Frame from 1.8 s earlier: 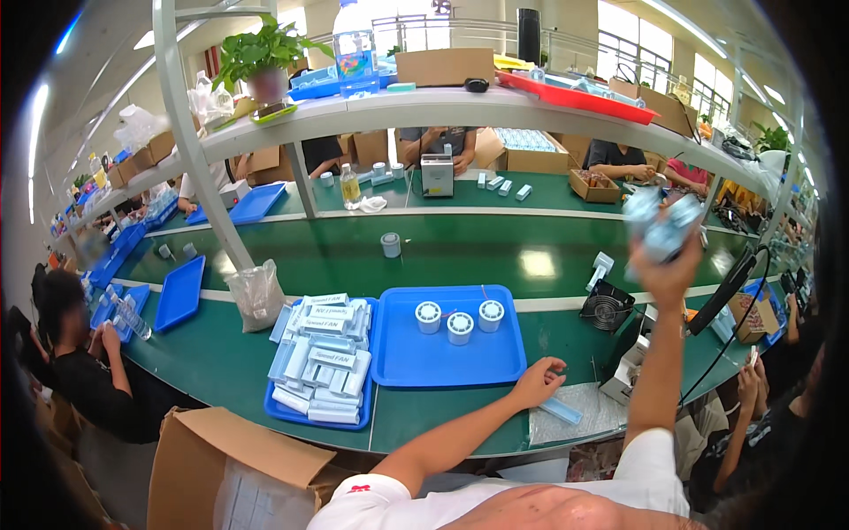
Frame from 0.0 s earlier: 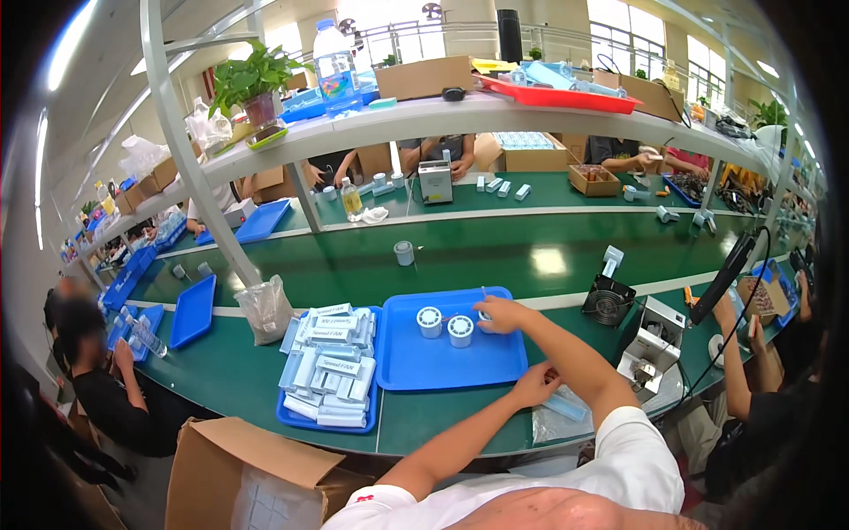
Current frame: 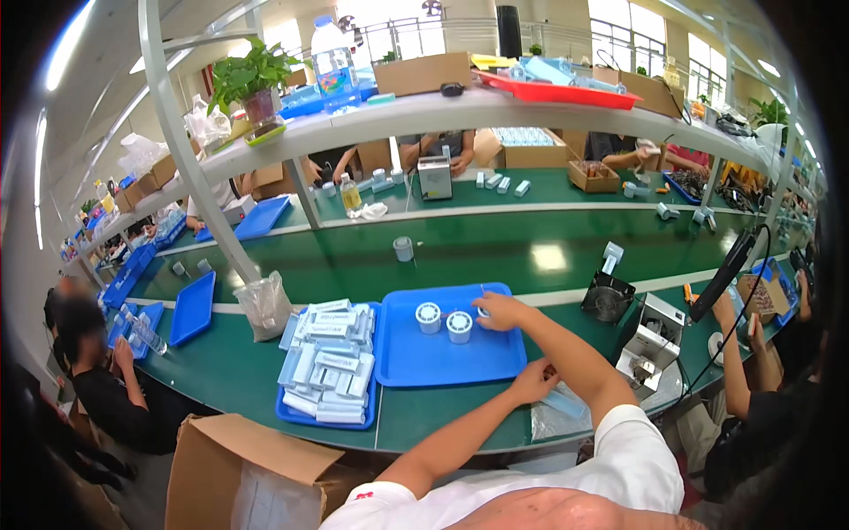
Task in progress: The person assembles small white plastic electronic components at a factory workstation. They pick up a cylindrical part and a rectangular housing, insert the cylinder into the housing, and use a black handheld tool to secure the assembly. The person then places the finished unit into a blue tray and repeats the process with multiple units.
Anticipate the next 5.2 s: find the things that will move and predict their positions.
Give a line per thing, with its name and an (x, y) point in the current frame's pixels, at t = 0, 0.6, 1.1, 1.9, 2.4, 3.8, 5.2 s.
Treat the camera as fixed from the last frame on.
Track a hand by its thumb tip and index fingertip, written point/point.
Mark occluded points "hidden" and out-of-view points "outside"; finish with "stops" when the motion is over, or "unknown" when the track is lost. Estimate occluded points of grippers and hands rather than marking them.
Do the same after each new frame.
light blue cylindrical fan head: (486, 313) (532, 380) (505, 414) (505, 424) (552, 423) (539, 413) (555, 405)
light blue rectangular fan handle housing: (564, 403) (564, 403) (568, 404) (561, 421) (603, 412) (576, 395) (592, 377)
black electric screwdriver: (723, 276) (723, 276) (723, 276) (723, 276) (723, 276) (723, 276) (725, 319)
left hand: (560, 373)/(563, 362) (537, 410)/(526, 372) (520, 421)/(495, 393) (518, 435)/(503, 404) (565, 438)/(553, 394) (559, 423)/(549, 390) (569, 406)/(562, 392)
right hand: (478, 320)/(475, 302) (529, 402)/(533, 352) (566, 411)/(571, 386) (558, 427)/(559, 408) (579, 423)/(589, 401) (558, 416)/(566, 398) (755, 290)/(737, 279)

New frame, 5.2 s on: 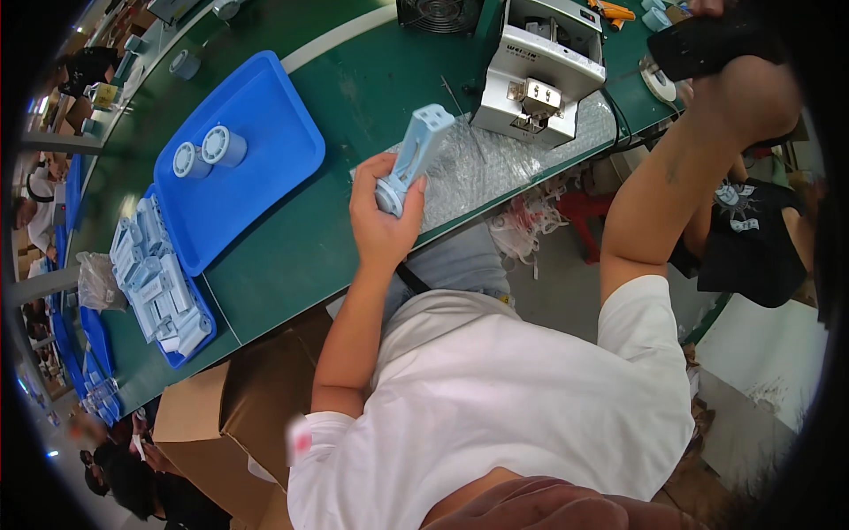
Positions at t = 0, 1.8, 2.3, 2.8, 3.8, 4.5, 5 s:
light blue cylindrical fan head: (391, 193) (424, 198) (404, 192) (398, 197) (422, 195) (425, 202) (417, 200)
light blue rectangular fan handle housing: (419, 143) (469, 154) (437, 144) (435, 149) (462, 145) (468, 151) (461, 152)
black electric screwdriver: (710, 44) (492, 65) (603, 77) (599, 33) (533, 51) (546, 70) (574, 69)
left hand: (419, 183)/(397, 165) (437, 188)/(415, 168) (425, 181)/(404, 162) (427, 186)/(407, 165) stops

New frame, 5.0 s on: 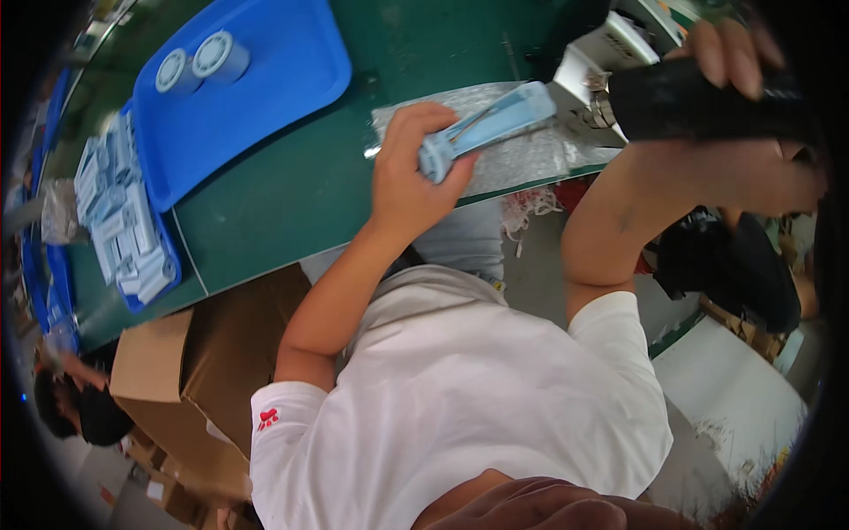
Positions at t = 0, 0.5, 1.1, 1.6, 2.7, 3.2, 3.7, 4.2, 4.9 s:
light blue cylindrical fan head: (436, 156) (429, 159) (433, 156) (441, 157) (448, 141) outside outside stops
light blue rectangular fan handle housing: (503, 118) (489, 117) (497, 117) (504, 122) (496, 103) outside outside stops
black electric screwdriver: (699, 101) (707, 92) (715, 82) (672, 71) (733, 85) (752, 46) stops
light blue cylindrical fan head: hidden hidden hidden hidden outside outside outside outside (287, 191)
left hand: (469, 150)/(454, 120) (466, 151)/(449, 122) (467, 150)/(453, 120) (473, 152)/(457, 123) (479, 145)/(453, 113) outside outside outside (286, 174)/(272, 165)

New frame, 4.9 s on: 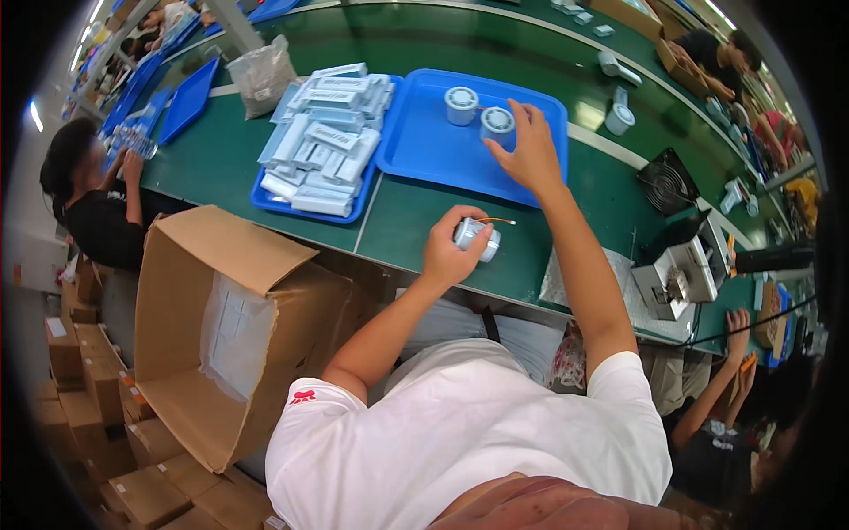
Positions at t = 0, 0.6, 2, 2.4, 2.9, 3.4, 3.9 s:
light blue cylindrical fan head: (476, 238) (492, 247) (528, 269) (541, 276) (534, 269) (533, 273) (536, 282)
light blue rectangular fan handle housing: hidden (334, 137) (580, 277) (593, 277) (587, 272) (584, 281) (584, 273)
left hand: (488, 228)/(482, 216) (504, 242)/(496, 218) (545, 281)/(550, 241) (551, 295)/(571, 259) (554, 292)/(559, 249) (555, 300)/(561, 246) (556, 294)/(562, 257)
right hand: (494, 141)/(506, 110) (351, 159)/(351, 140) (601, 274)/(603, 254) (612, 272)/(616, 252) (559, 285)/(573, 260) (561, 295)/(569, 278) (554, 288)/(570, 267)

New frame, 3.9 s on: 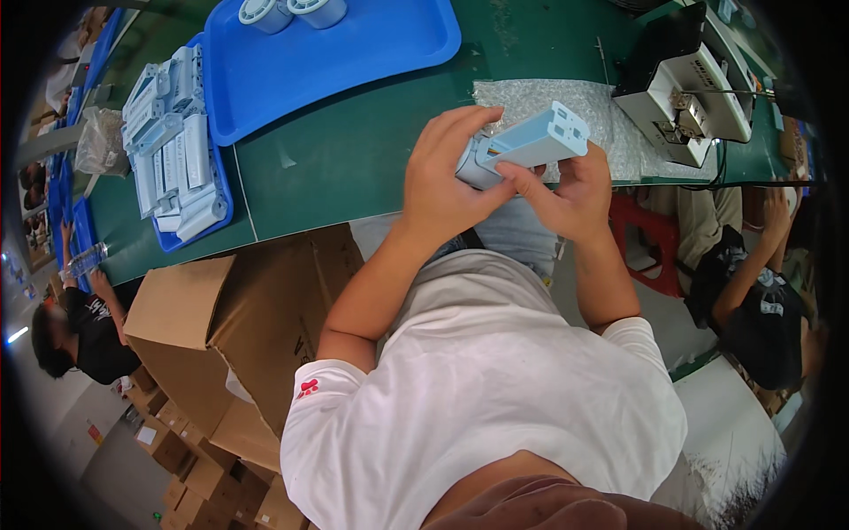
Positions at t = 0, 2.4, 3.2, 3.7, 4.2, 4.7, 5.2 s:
black electric screwdriver: hidden (741, 82) hidden hidden hidden (775, 90) (758, 63)
light blue cylindrical fan head: (479, 162) (530, 131) (530, 129) (521, 123) (518, 126) (532, 123) (536, 126)
light blue rectangular fan handle housing: (537, 139) (594, 117) (591, 107) (576, 100) (574, 105) (592, 105) (597, 111)
left hand: (513, 172)/(498, 118) (564, 141)/(553, 107) (565, 136)/(548, 104) (561, 133)/(543, 102) (558, 136)/(542, 106) (568, 135)/(551, 102) (574, 138)/(554, 104)

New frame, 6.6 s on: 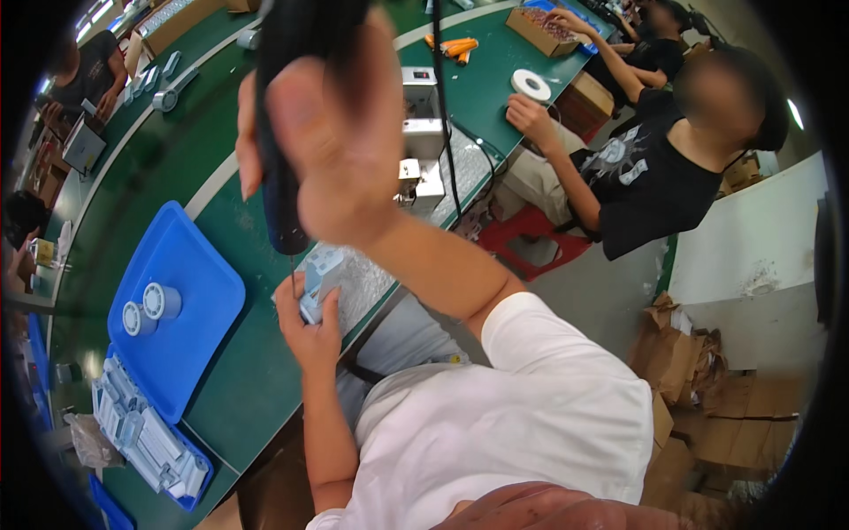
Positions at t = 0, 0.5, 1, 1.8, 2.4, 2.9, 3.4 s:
black electric screwdriver: (295, 113) (415, 117) (401, 146) (400, 137) (447, 72) (492, 18) (403, 95)
light blue rectangular fan handle housing: (325, 272) (318, 266) (330, 258) (348, 255) (350, 257) (342, 255) (332, 261)
left hand: (334, 292)/(308, 280) (330, 287)/(308, 277) (337, 286)/(312, 276) (351, 285)/(321, 275) (351, 285)/(321, 275) (346, 283)/(319, 274) (340, 286)/(313, 277)
right hand: (283, 106)/outside outside (441, 4)/(407, 12) (475, 18)/(386, 21) unknown

